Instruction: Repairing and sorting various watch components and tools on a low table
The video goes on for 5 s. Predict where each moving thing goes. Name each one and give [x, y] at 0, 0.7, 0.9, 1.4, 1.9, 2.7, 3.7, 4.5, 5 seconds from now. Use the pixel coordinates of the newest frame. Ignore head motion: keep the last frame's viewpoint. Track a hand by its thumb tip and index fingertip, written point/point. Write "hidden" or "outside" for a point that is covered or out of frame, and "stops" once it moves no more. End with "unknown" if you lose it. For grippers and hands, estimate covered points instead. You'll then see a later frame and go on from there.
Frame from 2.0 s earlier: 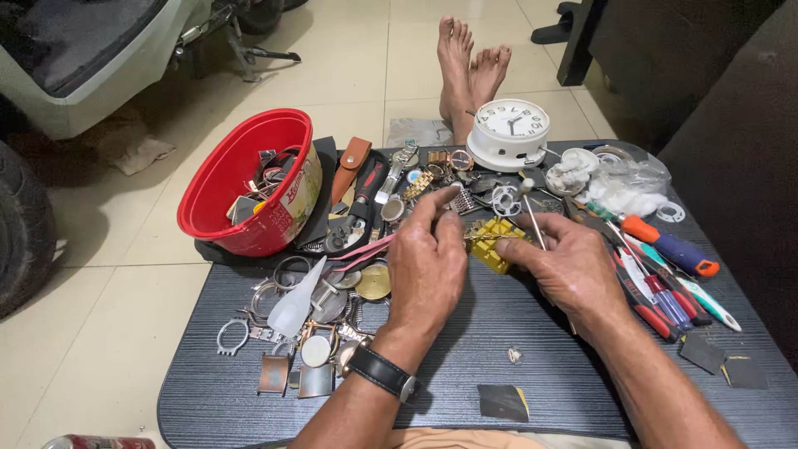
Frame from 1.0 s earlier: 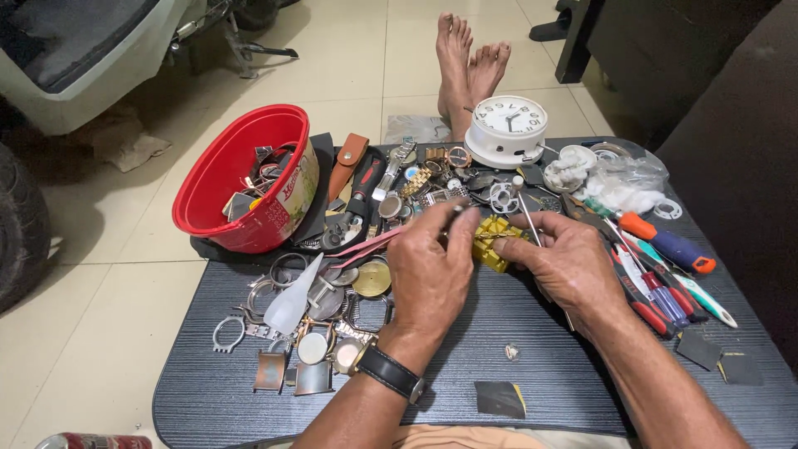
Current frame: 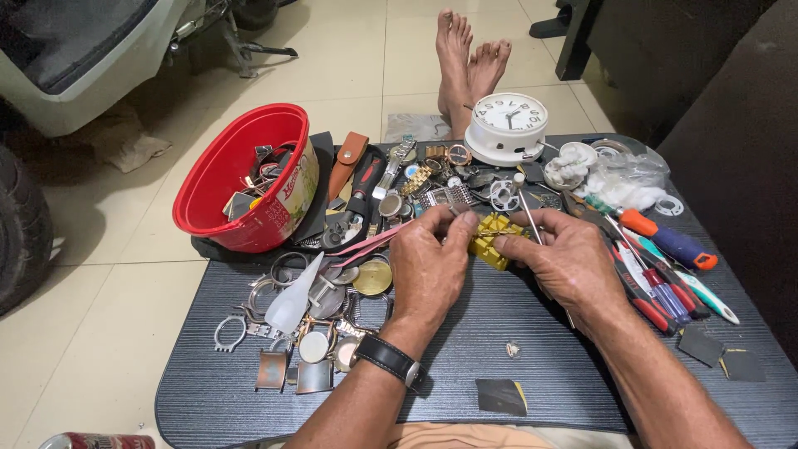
small watchmaker's hammer: [532, 223] [532, 223] [533, 223] [533, 222] [532, 222] [525, 199] [522, 211] [533, 217] [527, 217]
left hand: [468, 219]/[469, 217] [465, 213]/[467, 218] [467, 213]/[469, 221] [467, 212]/[469, 218] [469, 214]/[472, 217] [486, 224]/[481, 223] [483, 224]/[482, 220] [453, 237]/[465, 217] [459, 230]/[473, 212]
right hand: [498, 247]/[512, 223] [497, 247]/[514, 222] [495, 246]/[511, 221] [496, 245]/[514, 220] [495, 247]/[512, 221] [536, 223]/[528, 210] [505, 225]/[510, 224] [511, 229]/[515, 228] [512, 233]/[513, 231]

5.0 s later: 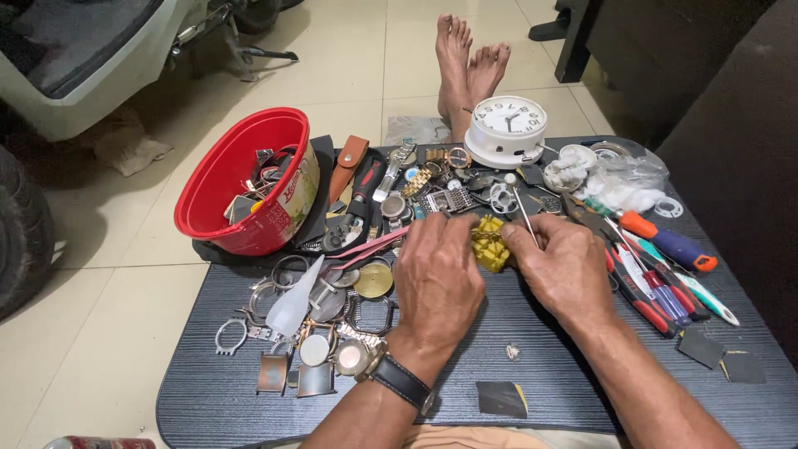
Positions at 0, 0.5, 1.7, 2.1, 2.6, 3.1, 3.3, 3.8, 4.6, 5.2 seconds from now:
small watchmaker's hammer: [527, 222] [530, 223] [530, 231] [529, 230] [526, 231] [526, 231] [526, 231] [526, 232] [526, 221] [535, 207]
small metal pin punch: hidden hidden hidden [449, 218] [459, 215] [463, 214] [464, 214] [479, 216] [488, 223] [487, 223]
left hand: [460, 235]/[474, 217] [444, 230]/[455, 216] [445, 213]/[449, 200] [457, 223]/[463, 206] [469, 221]/[467, 203] [475, 221]/[470, 206] [476, 220]/[471, 205] [480, 220]/[484, 212] [489, 237]/[490, 230] [490, 233]/[489, 228]
right hand: [513, 237]/[514, 235] [513, 237]/[516, 239] [485, 266]/[523, 240] [485, 262]/[522, 237] [484, 264]/[518, 239] [485, 266]/[520, 240] [484, 266]/[519, 241] [492, 265]/[519, 239] [542, 243]/[535, 230] [517, 225]/[520, 223]

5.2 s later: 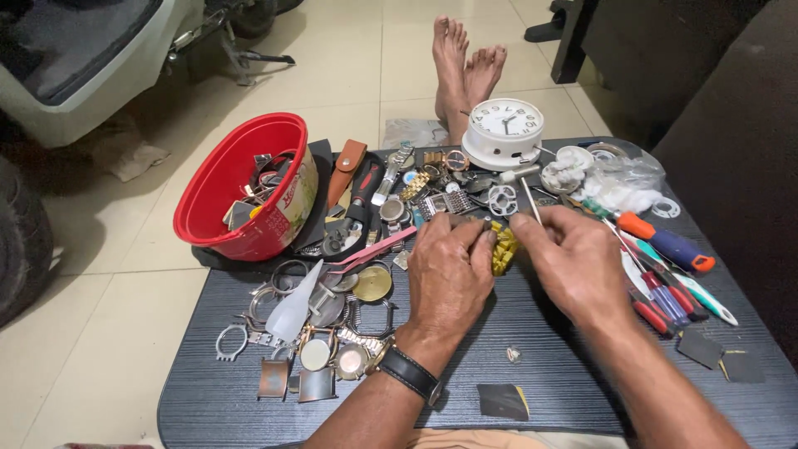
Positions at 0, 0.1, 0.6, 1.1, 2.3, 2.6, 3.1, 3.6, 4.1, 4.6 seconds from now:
small watchmaker's hammer: [535, 210] [521, 221] [526, 223] [522, 223] [524, 221] [525, 222] [526, 223] [525, 223] [531, 215] [551, 208]
small metal pin punch: [486, 226] [487, 225] [484, 223] [494, 217] [466, 215] [474, 218] [466, 216] [472, 216] [490, 218] [495, 220]
left hand: [490, 236]/[489, 231] [490, 238]/[491, 233] [487, 232]/[488, 225] [486, 228]/[498, 213] [470, 222]/[475, 215] [474, 228]/[481, 217] [474, 224]/[477, 218] [474, 222]/[477, 212] [489, 222]/[491, 218] [494, 234]/[491, 225]
right hand: [517, 228]/[519, 225] [500, 231]/[508, 227] [499, 239]/[506, 236] [497, 240]/[506, 239] [510, 239]/[511, 236] [509, 238]/[511, 236] [507, 240]/[509, 237] [509, 239]/[511, 237] [531, 231]/[516, 221] [563, 237]/[563, 214]

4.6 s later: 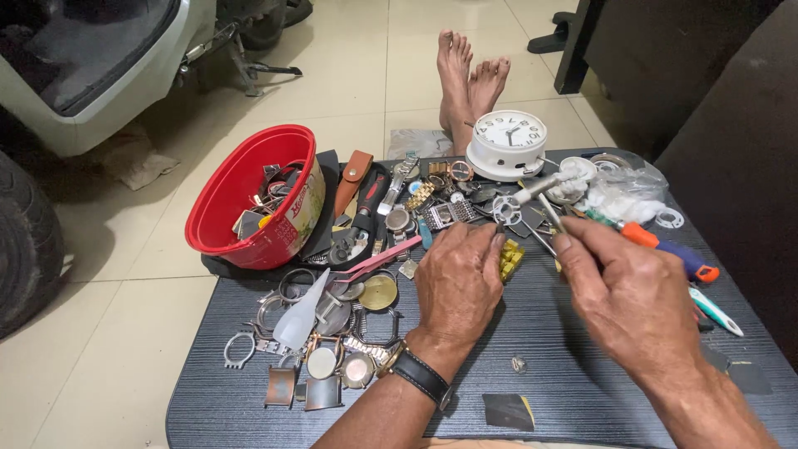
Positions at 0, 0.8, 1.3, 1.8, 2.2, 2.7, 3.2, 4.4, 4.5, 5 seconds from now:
small watchmaker's hammer: [554, 217] [536, 229] [537, 231] [550, 222] [537, 233] [563, 208] [561, 206] [513, 220] [514, 221] [516, 229]
right hand: [566, 245]/[566, 222] [550, 257]/[551, 236] [553, 259]/[554, 236] [552, 252]/[547, 225] [549, 260]/[548, 248] [575, 235]/[574, 219] [575, 233]/[575, 216] [512, 239]/[500, 257] [512, 245]/[501, 252] [500, 257]/[496, 246]

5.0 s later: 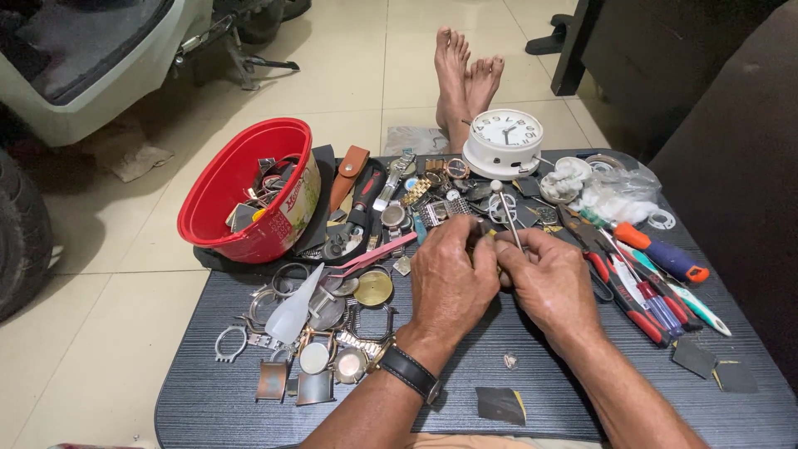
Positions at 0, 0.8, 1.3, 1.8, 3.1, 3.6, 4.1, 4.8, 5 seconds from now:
small metal pin punch: [480, 227] [463, 214] [450, 228] [450, 220] hidden hidden hidden hidden hidden
left hand: [489, 240]/[485, 234] [466, 215]/[475, 224] [465, 219]/[466, 224] [455, 223]/[462, 216] [476, 244]/[481, 242] [478, 247]/[477, 245] [480, 241]/[478, 244] [474, 229]/[471, 235] [450, 219]/[451, 224]

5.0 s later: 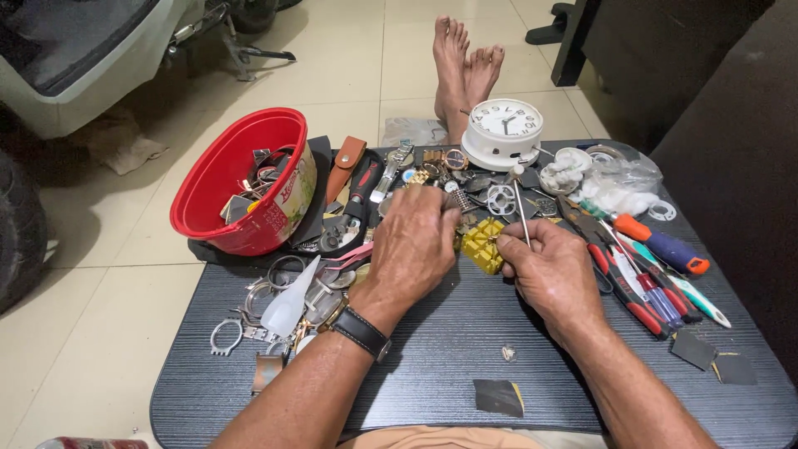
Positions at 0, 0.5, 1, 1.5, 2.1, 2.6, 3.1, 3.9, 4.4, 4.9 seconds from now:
small watchmaker's hammer: [522, 216] [522, 214] [527, 214] [531, 213] [525, 220] [525, 220] [525, 221] [524, 219] [549, 194] [556, 189]
yellow watch band holder block: [484, 244] [492, 245] [498, 246] [492, 243] [500, 240] [501, 239] [501, 240] [505, 241] stops
small metal pin punch: hidden hidden hidden hidden [481, 199] [483, 208] [484, 210] [491, 210] [498, 209] [499, 210]
left hand: [447, 210]/[448, 215] [472, 227]/[476, 227] [483, 242]/[487, 238] [463, 227]/[482, 203] [480, 213]/[487, 200] [486, 221]/[486, 213] [489, 223]/[487, 216] [493, 223]/[493, 217] [498, 225]/[499, 216] [499, 224]/[501, 216]
right hand: [498, 242]/[503, 238] [506, 245]/[507, 234] [511, 242]/[508, 235] [504, 236]/[510, 240] [511, 241]/[511, 230] [509, 241]/[508, 235] [507, 241]/[508, 237] [511, 237]/[509, 236] [568, 223]/[562, 207] [575, 215]/[566, 220]

